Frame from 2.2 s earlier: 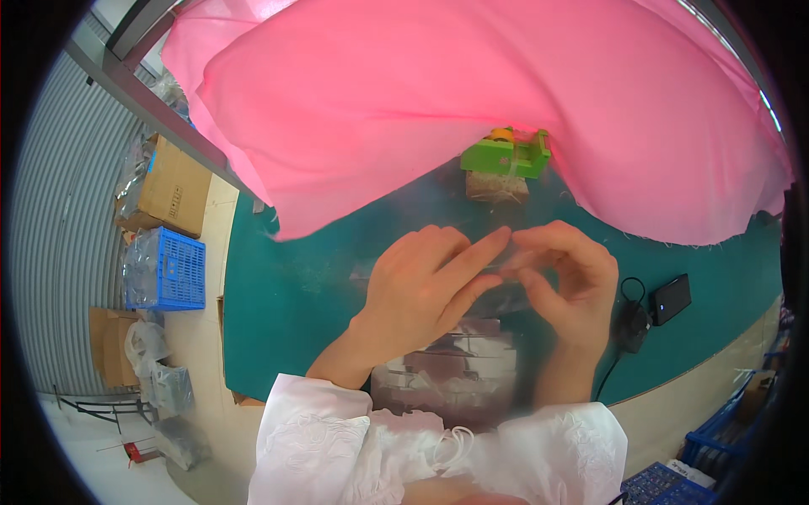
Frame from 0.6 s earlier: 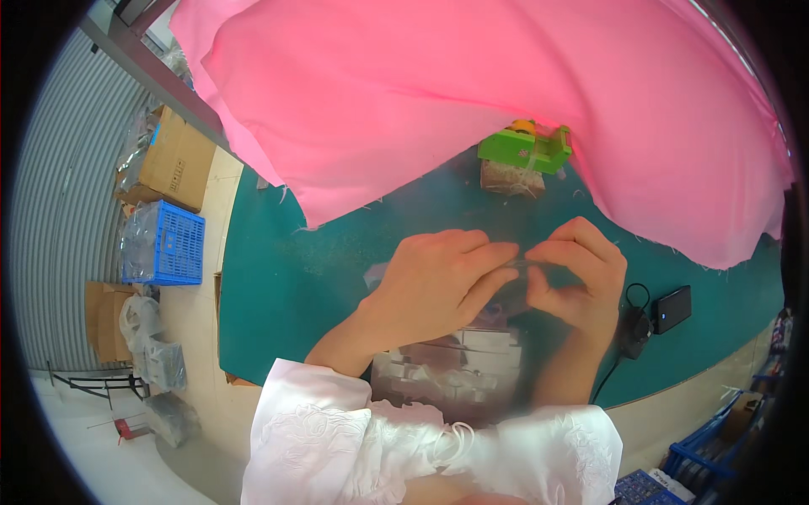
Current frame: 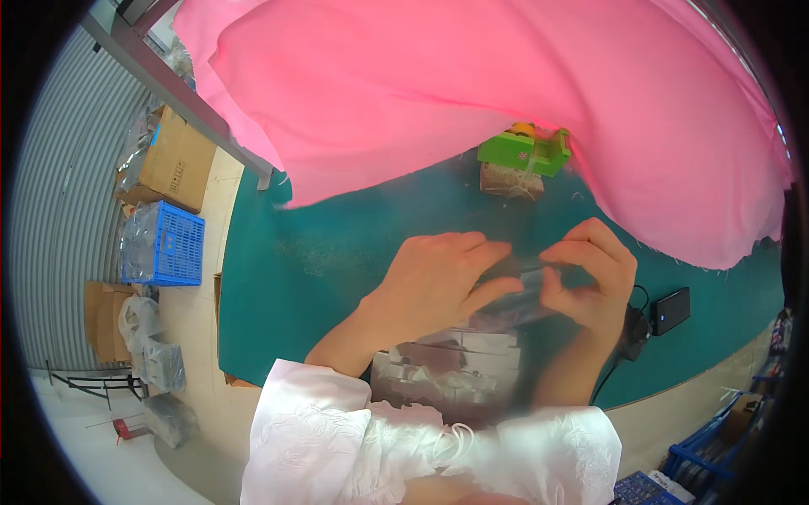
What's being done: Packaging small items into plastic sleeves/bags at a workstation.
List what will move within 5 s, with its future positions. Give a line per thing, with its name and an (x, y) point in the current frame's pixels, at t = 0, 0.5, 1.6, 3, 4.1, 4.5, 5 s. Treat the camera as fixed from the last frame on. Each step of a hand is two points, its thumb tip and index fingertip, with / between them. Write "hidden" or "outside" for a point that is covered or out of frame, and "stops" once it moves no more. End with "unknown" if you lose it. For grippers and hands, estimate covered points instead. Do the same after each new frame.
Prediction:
clear stiff plastic sheet: (483, 290) (495, 279) (522, 279) (447, 263) (435, 269) (433, 264) (440, 215)
left hand: (509, 276)/(501, 262) (510, 276)/(505, 257) (508, 273)/(505, 256) (506, 274)/(520, 244) (494, 281)/(492, 274) (491, 279)/(492, 269) (494, 265)/(504, 254)
right hand: (550, 275)/(551, 254) (567, 268)/(572, 246) (599, 257)/(603, 241) (528, 280)/(532, 252) (515, 280)/(512, 266) (514, 271)/(512, 264) (506, 275)/(519, 233)

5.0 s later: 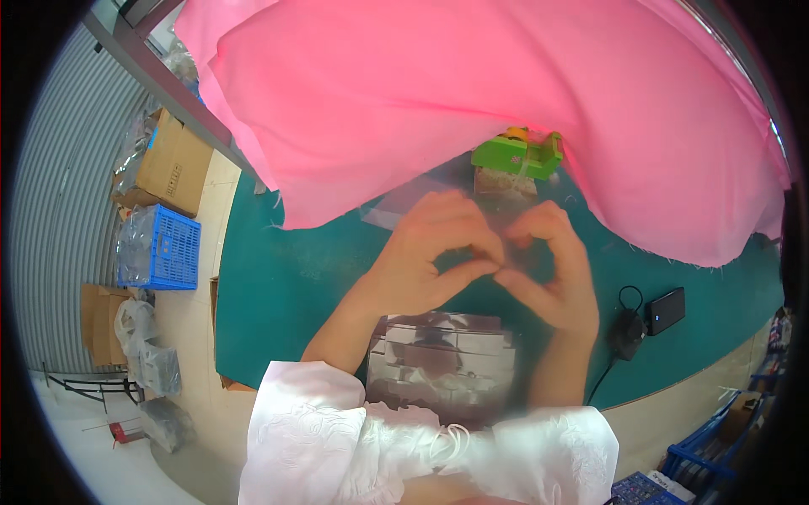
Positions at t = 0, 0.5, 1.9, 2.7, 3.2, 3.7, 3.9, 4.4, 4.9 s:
clear stiff plastic sheet: (432, 217) (450, 204) (490, 214) (489, 213) (462, 237) stops
left hand: (486, 267)/(495, 255) (491, 272)/(492, 255) (409, 234)/(409, 223) (410, 239)/(411, 227) (427, 249)/(432, 222) (416, 239)/(414, 207) (429, 251)/(431, 216) (427, 300)/(441, 255) (418, 310)/(439, 269)
right hand: (498, 276)/(510, 235) (490, 262)/(503, 210) (548, 250)/(569, 215) (573, 238)/(575, 210) (445, 337)/(436, 323) (422, 395)/(401, 375) (417, 394)/(399, 375) (428, 397)/(403, 369) (447, 407)/(412, 370)

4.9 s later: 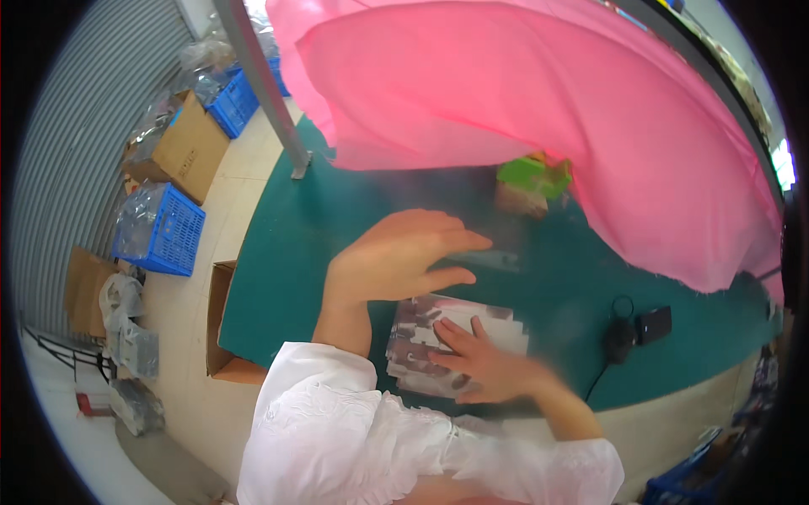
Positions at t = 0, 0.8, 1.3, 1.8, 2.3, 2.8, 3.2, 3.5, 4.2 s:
thin clear plastic film: hidden (502, 243) (509, 256) (512, 281) (516, 282) (520, 278) (523, 278) (522, 278) (532, 262)
left hand: (465, 279)/(486, 246) (506, 238)/(508, 171) (517, 271)/(527, 219) (529, 288)/(527, 256) (516, 283)/(510, 275) (522, 282)/(503, 280) (516, 276)/(503, 275) (502, 277)/(500, 270) (490, 249)/(498, 242)
right hand: (460, 397)/(432, 357) (540, 268)/(531, 250) (535, 263)/(533, 242) (537, 282)/(538, 262) (543, 282)/(543, 267) (546, 273)/(546, 258) (552, 271)/(551, 256) (552, 267)/(551, 253) (564, 259)/(566, 247)

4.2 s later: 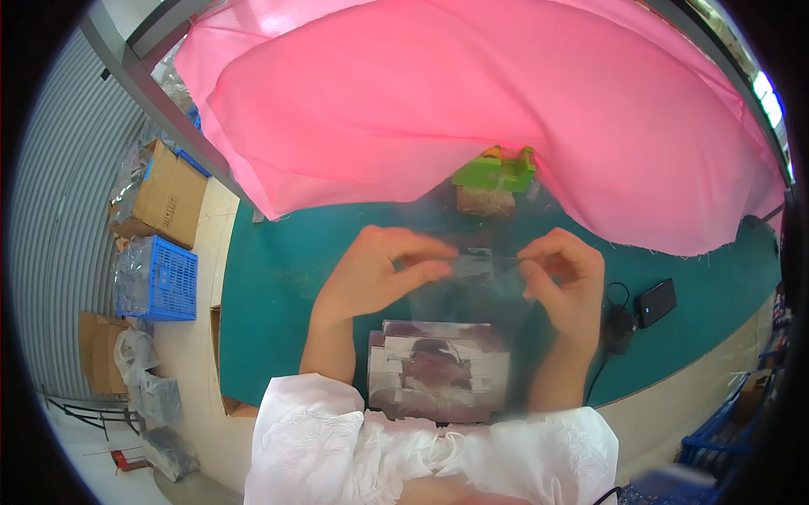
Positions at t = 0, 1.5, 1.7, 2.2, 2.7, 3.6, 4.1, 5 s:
thin clear plastic film: (485, 280) (420, 293) (416, 293) (427, 295) (448, 286) (471, 292) (481, 289) (497, 289)
left hand: (437, 273)/(446, 263) (478, 287)/(486, 244) (479, 289)/(481, 263) (479, 291)/(479, 282) (487, 281)/(489, 271) (488, 292)/(489, 283) (491, 293)/(498, 279) (480, 284)/(485, 281)
right hand: (523, 269)/(523, 257) (501, 285)/(490, 263) (498, 286)/(492, 266) (502, 285)/(504, 270) (510, 275)/(512, 263) (528, 272)/(533, 260) (537, 270)/(542, 259) (545, 266)/(549, 258)

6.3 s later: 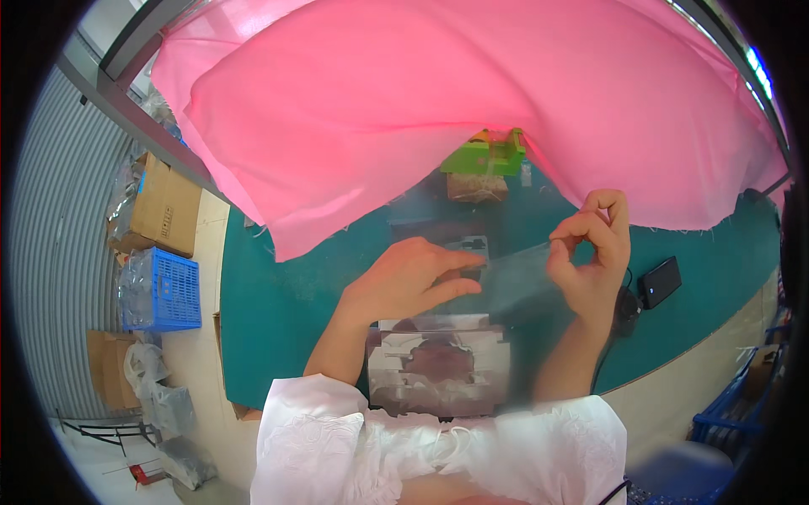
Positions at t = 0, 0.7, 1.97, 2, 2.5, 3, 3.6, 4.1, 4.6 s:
thin clear plastic film: (512, 280) (516, 276) (453, 264) (447, 276) (459, 269) (453, 261) (453, 276) (469, 283) (484, 292)
left hand: (468, 284)/(476, 270) (458, 285)/(464, 271) (407, 226)/(399, 175) (411, 233)/(401, 175) (458, 269)/(467, 201) (465, 273)/(466, 211) (466, 276)/(462, 264) (455, 283)/(451, 275) (461, 278)/(453, 277)
right hand: (558, 247)/(562, 238) (571, 244)/(575, 233) (558, 255)/(558, 245) (545, 268)/(544, 258) (476, 263)/(475, 248) (477, 264)/(469, 236) (475, 260)/(476, 254) (494, 259)/(494, 254) (513, 250)/(514, 251)

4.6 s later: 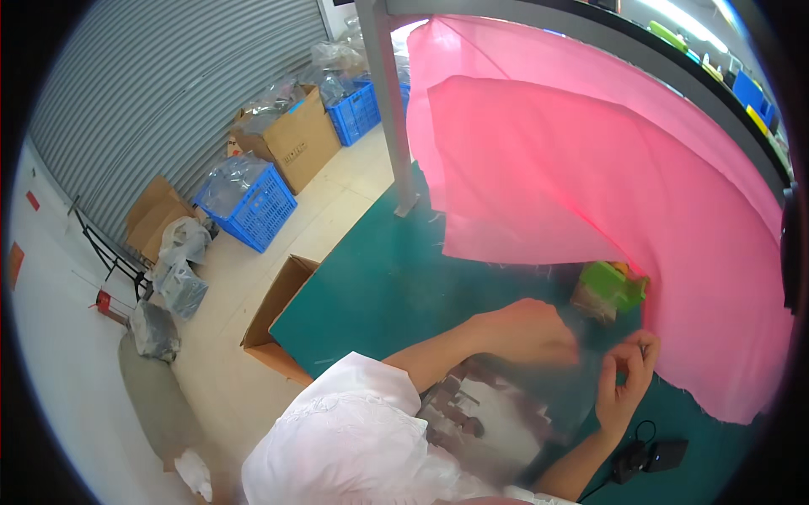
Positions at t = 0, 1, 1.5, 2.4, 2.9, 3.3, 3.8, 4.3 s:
thin clear plastic film: (575, 379) (551, 360) (538, 326) (527, 348) (543, 345) (534, 345) (531, 354) (549, 357)
left hand: (569, 359)/(557, 357) (566, 361)/(604, 337) (579, 357)/(612, 318) (569, 375)/(592, 347) (574, 367)/(608, 328) (569, 368)/(606, 326) (564, 375)/(590, 350) (575, 372)/(606, 337)
right hand: (611, 359)/(613, 360) (575, 370)/(579, 352) (591, 356)/(610, 353) (576, 377)/(593, 361) (588, 373)/(603, 356) (580, 376)/(597, 347) (578, 381)/(590, 361) (591, 376)/(603, 355)

